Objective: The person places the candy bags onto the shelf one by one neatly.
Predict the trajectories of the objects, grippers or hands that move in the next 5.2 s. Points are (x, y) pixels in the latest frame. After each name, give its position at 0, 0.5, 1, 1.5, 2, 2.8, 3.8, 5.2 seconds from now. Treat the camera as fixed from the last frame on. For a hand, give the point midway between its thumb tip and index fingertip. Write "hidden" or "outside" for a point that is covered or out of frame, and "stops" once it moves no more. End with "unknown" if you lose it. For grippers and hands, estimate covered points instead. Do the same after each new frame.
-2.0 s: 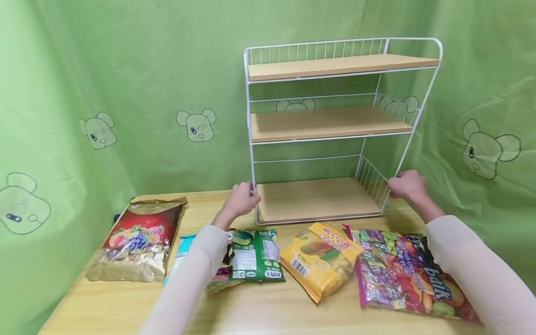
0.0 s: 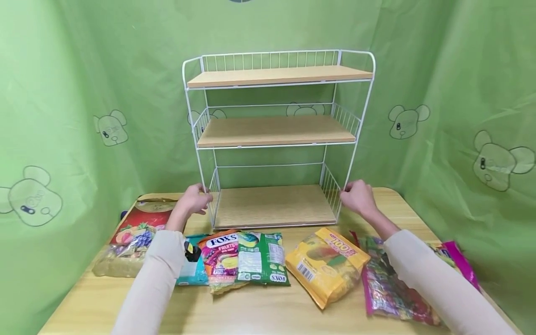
right hand: (354, 194) (353, 194) (353, 194) (353, 194) (352, 194) (353, 194) (344, 229) (331, 234)

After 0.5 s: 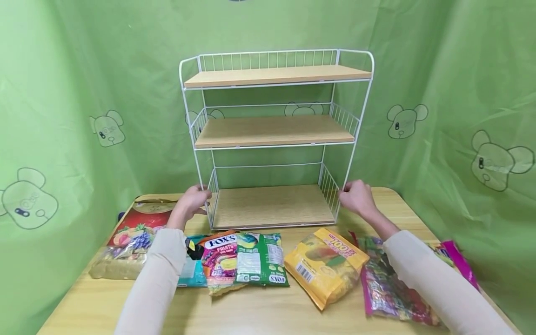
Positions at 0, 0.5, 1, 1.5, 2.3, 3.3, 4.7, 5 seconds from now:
yellow mango candy bag: (326, 266) (326, 266) (326, 266) (326, 266) (326, 266) (326, 266) (320, 261) (318, 258)
right hand: (352, 194) (352, 194) (352, 194) (351, 194) (352, 194) (343, 229) (329, 234) (323, 231)

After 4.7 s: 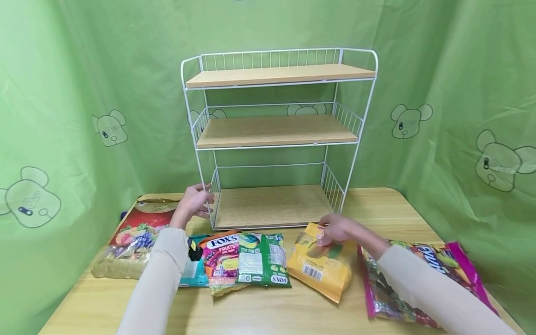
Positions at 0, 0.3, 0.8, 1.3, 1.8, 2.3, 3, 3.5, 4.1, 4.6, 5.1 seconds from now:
yellow mango candy bag: (322, 262) (320, 258) (316, 254) (317, 254) (317, 254) (317, 254) (317, 253) (316, 250) (315, 248) (313, 246) (313, 243)
right hand: (332, 235) (325, 232) (314, 230) (319, 225) (337, 234) (338, 243) (336, 251) (339, 239) (335, 231) (338, 229) (334, 228)

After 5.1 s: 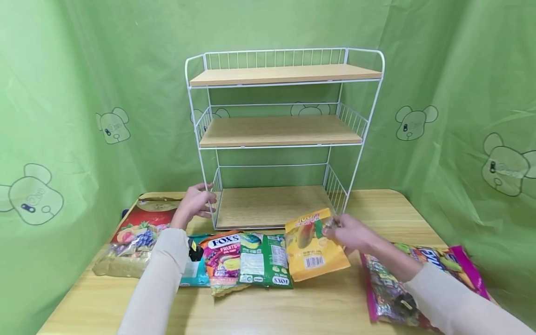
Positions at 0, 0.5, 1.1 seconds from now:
yellow mango candy bag: (316, 245) (315, 217) hidden
right hand: (337, 229) (338, 198) unknown

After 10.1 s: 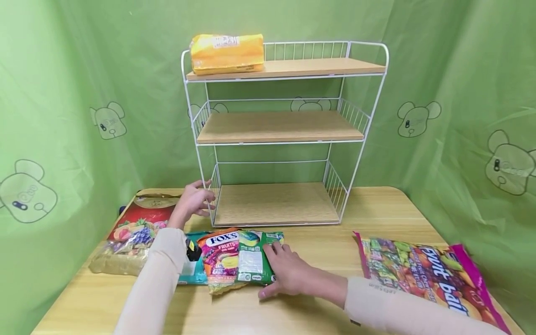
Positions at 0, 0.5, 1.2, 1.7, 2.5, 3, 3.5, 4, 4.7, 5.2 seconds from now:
green Fox's candy bag: (262, 257) (262, 257) (261, 254) (265, 236) (283, 253) (294, 257) stops
right hand: (274, 268) (274, 268) (279, 264) (285, 235) (302, 227) (311, 229) (312, 234) (313, 230) (314, 251) (313, 241)

